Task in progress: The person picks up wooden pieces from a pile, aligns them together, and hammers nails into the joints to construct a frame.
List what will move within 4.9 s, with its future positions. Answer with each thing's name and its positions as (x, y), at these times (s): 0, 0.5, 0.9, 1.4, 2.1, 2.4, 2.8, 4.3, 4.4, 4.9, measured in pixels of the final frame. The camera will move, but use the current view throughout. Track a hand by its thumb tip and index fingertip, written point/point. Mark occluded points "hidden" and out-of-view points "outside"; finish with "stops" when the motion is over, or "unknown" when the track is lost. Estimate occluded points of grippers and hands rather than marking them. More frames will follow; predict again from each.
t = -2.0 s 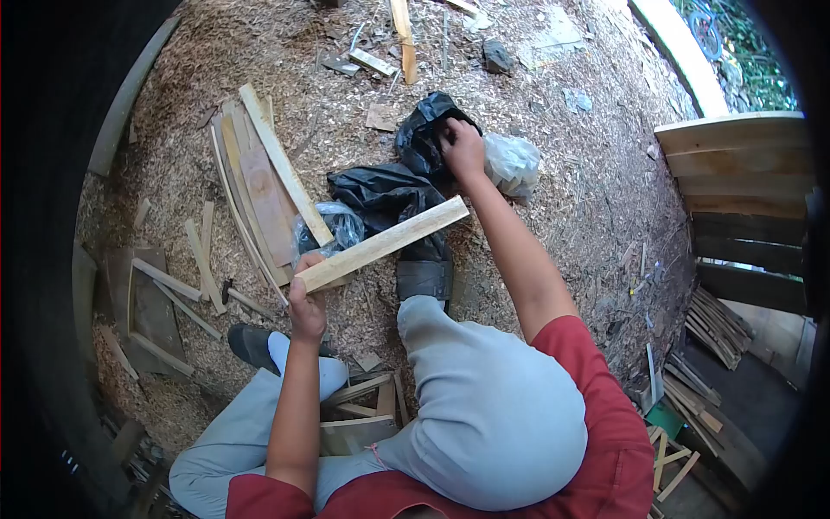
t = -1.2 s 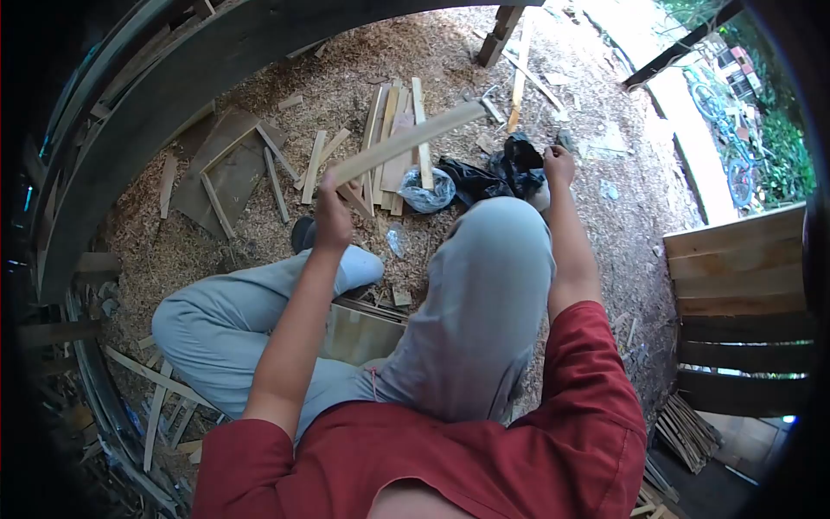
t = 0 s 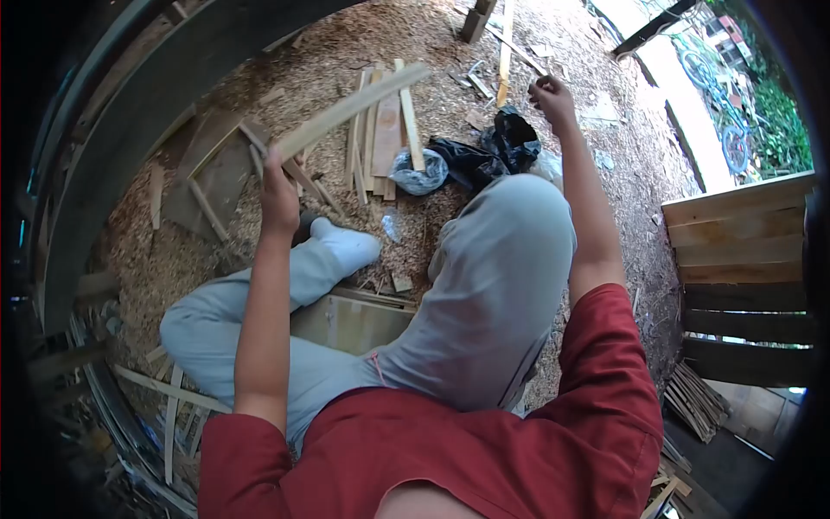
long pale wooden slat: (350, 108) (259, 95) (283, 141) (317, 151) (312, 153) (315, 152) stops
left hand: (271, 149)/(293, 150) (171, 160)/(199, 154) (226, 182)/(248, 178) (271, 179)/(284, 175) (263, 179)/(279, 171) (265, 180)/(279, 172) (266, 179)/(282, 169) (270, 179)/(286, 168) stops
right hand: (528, 84)/(532, 88) outside (290, 92)/(290, 83) (271, 166)/(275, 159) (268, 175)/(273, 169) (271, 175)/(275, 169) (272, 174)/(276, 168) stops

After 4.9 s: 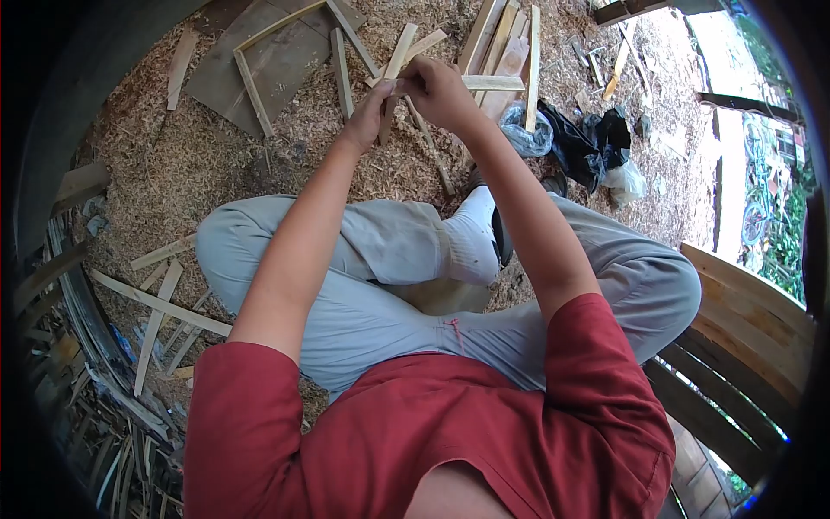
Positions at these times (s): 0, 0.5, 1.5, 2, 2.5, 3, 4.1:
long pale wooden slat: (466, 83) (468, 83) (459, 80) (458, 77) (459, 75) (464, 69) (445, 64)
hammer with wooden handle: (432, 147) (432, 147) (432, 147) (432, 147) (432, 147) (432, 147) (431, 128)
left hand: (385, 80)/(405, 78) (384, 83)/(401, 79) (382, 77)/(387, 72) (380, 80)/(383, 74) (381, 77)/(386, 69) (381, 74)/(386, 70) (377, 71)/(377, 70)
right hand: (403, 85)/(410, 80) (398, 77)/(400, 71) (388, 76)/(390, 71) (382, 72)/(386, 67) (384, 73)/(388, 68) (397, 75)/(397, 62) (422, 137)/(429, 138)

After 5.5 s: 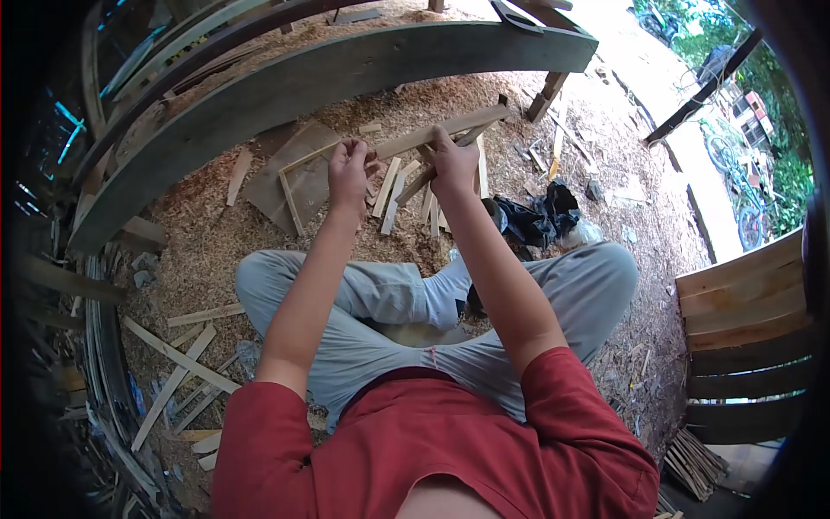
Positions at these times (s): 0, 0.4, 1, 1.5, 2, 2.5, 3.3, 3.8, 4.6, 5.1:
long pale wooden slat: (434, 132) (405, 110) (342, 111) (305, 65) (301, 47) (312, 46) (316, 42) (307, 47) stops
hammer with wooden handle: (469, 135) (455, 134) (354, 41) (277, 44) (285, 31) (301, 29) (312, 13) (297, 22) (290, 19) (289, 20)
left hand: (361, 142)/(363, 145) (327, 127)/(331, 129) (269, 112)/(273, 112) (254, 70)/(257, 73) (270, 51)/(266, 52) (271, 55)/(267, 55) (255, 45)/(256, 41) (271, 54)/(273, 52) stops
right hand: (434, 127)/(447, 128) (421, 103)/(426, 109) (347, 78)/(379, 73) (303, 71)/(318, 55) (307, 45)/(316, 35) (313, 46)/(325, 37) (313, 39)/(327, 34) stops

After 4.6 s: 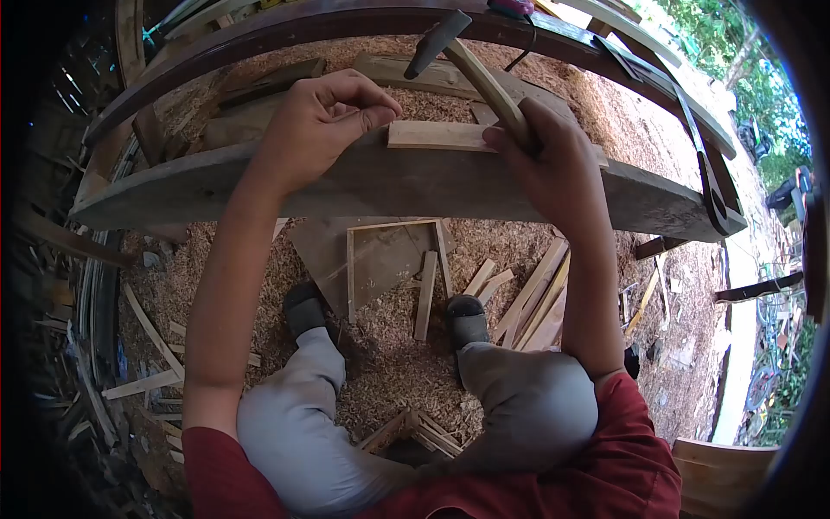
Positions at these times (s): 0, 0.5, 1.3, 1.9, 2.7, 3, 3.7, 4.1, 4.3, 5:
hammer with wooden handle: (486, 86) (485, 85) (487, 78) (455, 101) (447, 103) (444, 106) (458, 93) (449, 99) (452, 104) (462, 63)
left hand: (387, 114)/(392, 112) (389, 115)/(395, 111) (394, 121)/(391, 122) (389, 124)/(385, 127) (393, 123)/(391, 125) (392, 123)/(390, 125) (391, 124)/(386, 118) (399, 161)/(379, 126) (401, 159)/(379, 126) (397, 161)/(375, 134)
right hand: (490, 136)/(523, 140) (487, 130)/(524, 137) (491, 125)/(518, 128) (499, 141)/(469, 95) (504, 142)/(459, 103) (497, 132)/(451, 82) (504, 131)/(464, 74) (499, 136)/(455, 81) (502, 139)/(457, 88) (513, 105)/(473, 57)

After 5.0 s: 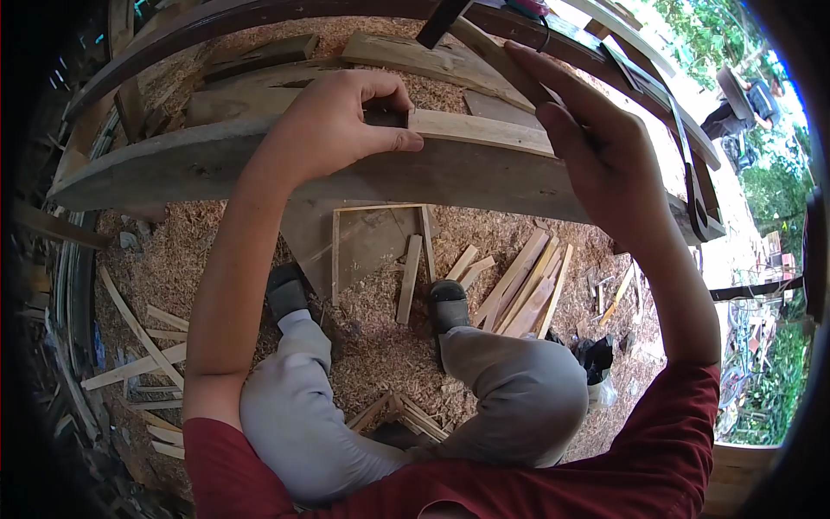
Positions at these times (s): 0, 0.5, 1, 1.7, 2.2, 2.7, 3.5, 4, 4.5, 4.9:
long pale wooden slat: (499, 134) (496, 133) (497, 133) (496, 134) (493, 133) (483, 130) (494, 126) (456, 100) (478, 103) (502, 103)
hammer with wooden handle: (503, 65) (479, 99) (491, 77) (489, 65) (486, 79) (476, 116) (498, 75) (459, 70) (472, 65) (477, 74)
left hand: (414, 149)/(392, 119) (418, 149)/(396, 118) (415, 148)/(396, 117) (411, 149)/(395, 120) (410, 144)/(391, 117) (410, 147)/(394, 118) (413, 129)/(400, 113) (406, 97)/(397, 103) (381, 67)/(385, 81) (396, 83)/(392, 91)
right hand: (546, 113)/(514, 61) (532, 138)/(493, 98) (539, 121)/(505, 81) (544, 121)/(508, 55) (528, 144)/(490, 86) (529, 161)/(484, 111) (526, 128)/(520, 106) (469, 111)/(484, 94) (478, 109)/(495, 96) (508, 118)/(511, 110)

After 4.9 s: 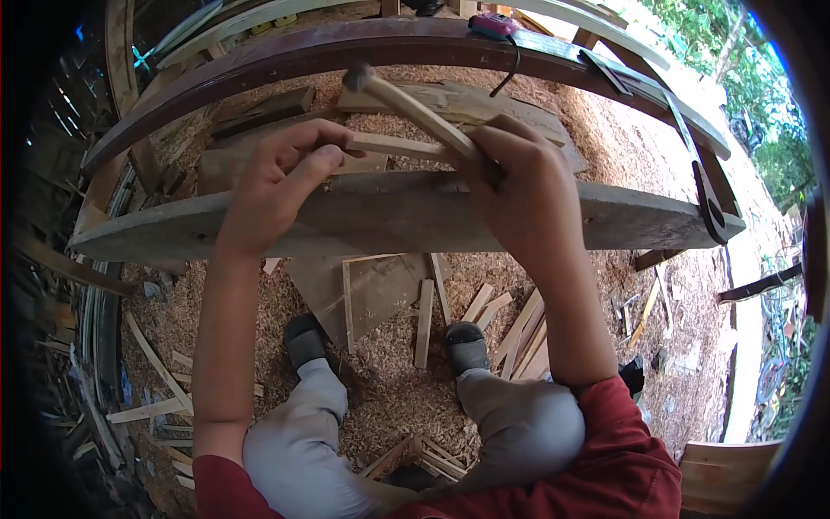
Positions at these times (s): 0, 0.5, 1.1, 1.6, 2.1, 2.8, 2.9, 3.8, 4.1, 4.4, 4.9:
long pale wooden slat: (438, 152) (460, 167) (447, 183) (439, 182) (440, 181) (456, 183) (458, 183) (425, 181) (431, 160) (437, 159) (466, 176)
hammer with wooden handle: (425, 119) (416, 166) (433, 165) (426, 158) (405, 180) (412, 131) (403, 132) (407, 177) (437, 123) (431, 118) (420, 117)
left hand: (341, 148)/(346, 154) (369, 186)/(354, 167) (368, 198)/(358, 169) (371, 199)/(362, 174) (368, 199)/(359, 174) (369, 201)/(359, 175) (371, 201)/(361, 175) (370, 200)/(358, 172) (365, 173)/(355, 173) (362, 158)/(350, 171) (363, 167)/(358, 169)
right hand: (466, 161)/(468, 151) (485, 196)/(477, 177) (471, 197)/(473, 168) (462, 220)/(465, 170) (477, 224)/(420, 174) (469, 203)/(409, 147) (470, 198)/(415, 135) (461, 223)/(425, 173) (463, 167)/(479, 146) (460, 157)/(473, 139) (467, 152)/(487, 138)

